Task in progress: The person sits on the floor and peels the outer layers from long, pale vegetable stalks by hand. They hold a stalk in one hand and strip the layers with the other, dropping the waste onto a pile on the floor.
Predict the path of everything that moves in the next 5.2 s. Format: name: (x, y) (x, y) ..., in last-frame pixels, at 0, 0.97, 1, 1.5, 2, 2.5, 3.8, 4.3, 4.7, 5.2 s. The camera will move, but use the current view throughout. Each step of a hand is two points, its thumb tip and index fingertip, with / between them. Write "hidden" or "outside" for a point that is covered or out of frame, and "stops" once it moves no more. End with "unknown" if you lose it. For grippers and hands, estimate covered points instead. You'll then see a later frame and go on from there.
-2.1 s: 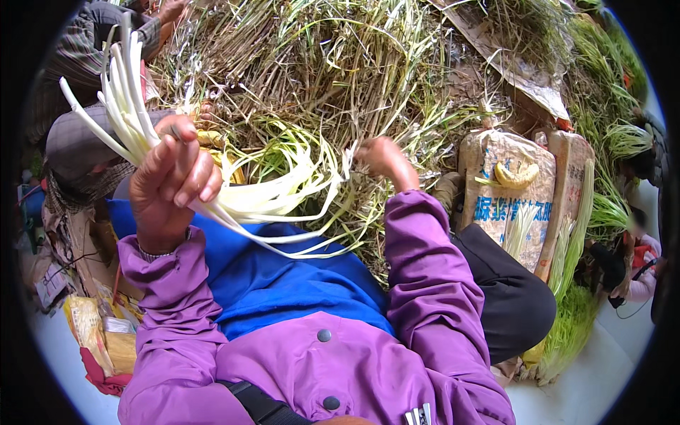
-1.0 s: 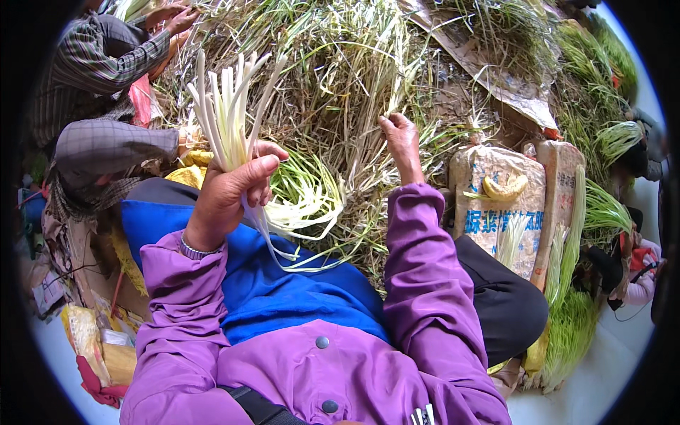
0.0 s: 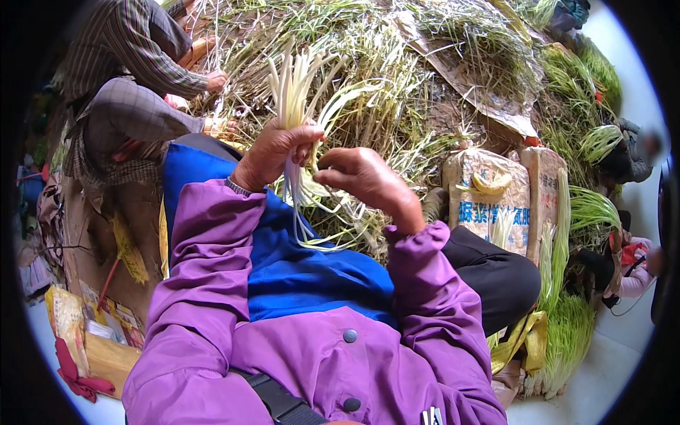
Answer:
bunch of pale peeled stalks: (294, 122) (297, 124) (296, 125) (291, 121) (301, 128) (266, 139) (281, 144) (290, 138) (293, 122) (293, 127)
long pale stalk with withered leaves: (317, 143) (333, 143) (332, 144) (329, 132) (336, 131) (332, 110) hidden hidden hidden hidden
left hand: (319, 128)/(319, 137) (323, 123)/(328, 131) (321, 121)/(326, 130) (315, 117)/(316, 125) (326, 127)/(328, 133) (265, 95)/(267, 98) (297, 117)/(307, 121) (297, 105)/(309, 109) (315, 114)/(321, 117) (321, 122)/(324, 124)
right hand: (322, 178)/(332, 175) (342, 137)/(330, 142) (340, 141)/(328, 148) (337, 144)/(343, 142) (340, 134)/(332, 136) (411, 119)/(408, 119) (368, 116)/(361, 123) (354, 126)/(353, 129) (363, 133)/(366, 137) (378, 132)/(378, 130)

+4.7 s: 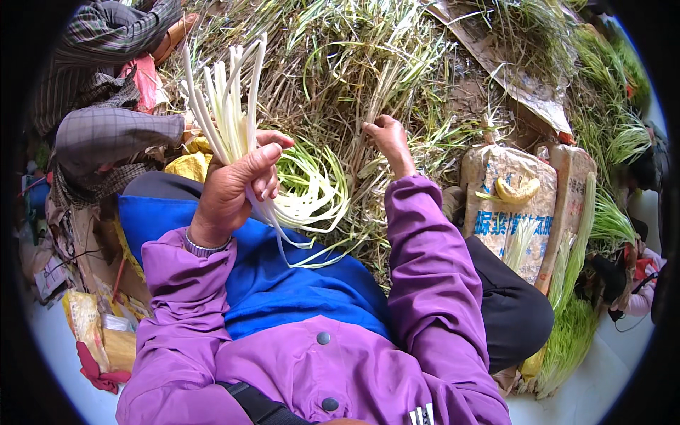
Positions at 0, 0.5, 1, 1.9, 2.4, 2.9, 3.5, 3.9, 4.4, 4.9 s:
bunch of pale peeled stalks: (246, 159) (251, 161) (252, 143) (295, 167) (267, 155) (268, 160) (253, 172) (248, 175) (247, 155) (265, 157)
long pale stalk with withered leaves: (372, 115) (383, 129) (303, 174) (334, 173) (320, 163) (312, 170) (311, 141) (298, 156) (330, 136) (314, 175)
left hand: (274, 146)/(288, 141) (285, 153)/(295, 148) (284, 129)/(290, 132) (327, 179)/(326, 178) (297, 154)/(307, 149) (304, 164)/(306, 161) (262, 116)/(259, 121) (256, 120)/(260, 120) (271, 129)/(281, 132) (298, 149)/(298, 155)
right hand: (365, 124)/(369, 127) (378, 141)/(379, 135) (312, 213)/(317, 208) (333, 147)/(335, 145) (325, 172)/(323, 168) (319, 171)/(316, 171) (371, 191)/(377, 191) (332, 164)/(332, 152) (335, 160)/(334, 157) (328, 165)/(310, 166)

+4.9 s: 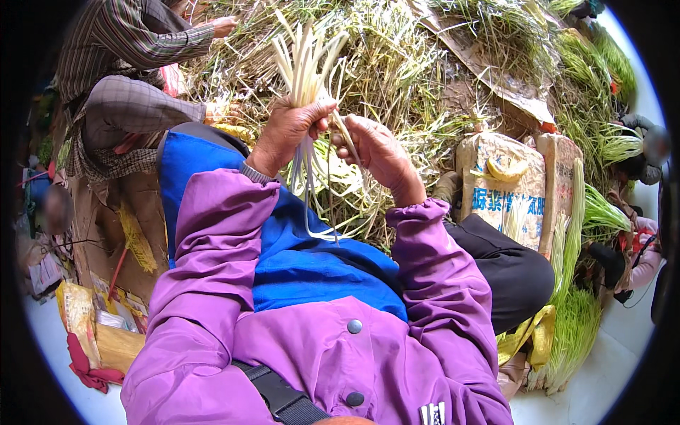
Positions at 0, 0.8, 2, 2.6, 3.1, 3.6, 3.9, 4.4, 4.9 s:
bunch of pale peeled stalks: (304, 108) (281, 123) (234, 119) (270, 112) (278, 108) (285, 107) (305, 116) (321, 130) (333, 136)
long pale stalk with withered leaves: (341, 125) (347, 101) (300, 87) (382, 105) (358, 115) (310, 142) hidden hidden hidden
left hand: (331, 102)/(330, 108) (285, 81)/(293, 84) (207, 67)/(221, 69) (294, 105)/(310, 113) (302, 102)/(314, 92) (306, 103)/(320, 102) (328, 122)/(335, 123) (346, 142)/(352, 139) (354, 154)/(364, 153)
right hand: (353, 117)/(336, 122) (420, 112)/(420, 113) (396, 133)/(398, 127) (434, 78)/(408, 75) (352, 126)/(361, 132) (309, 175)/(328, 178) (330, 121)/(334, 102) (345, 107)/(347, 100) (384, 84)/(385, 71)

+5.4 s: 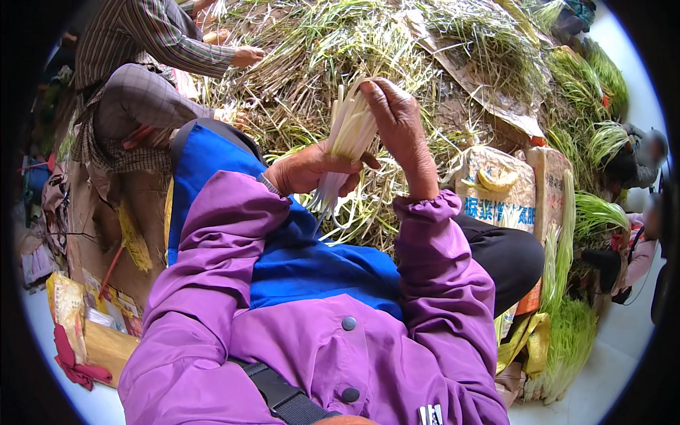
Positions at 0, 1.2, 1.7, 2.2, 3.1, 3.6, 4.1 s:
bunch of pale peeled stalks: (345, 143) (339, 131) (339, 129) (344, 127) (352, 123) (345, 128) (359, 150)
left hand: (362, 168)/(376, 167) (360, 140)/(368, 150) (358, 131)/(367, 141) (365, 142)/(363, 147) (363, 146)/(362, 149) (366, 140)/(368, 145) (373, 182)/(384, 180)
right hand: (369, 86)/(361, 87) (346, 106)/(343, 103) (368, 96)/(376, 93) (351, 105)/(351, 108) (352, 115)/(370, 117) (344, 122)/(354, 121) (345, 146)/(331, 129)

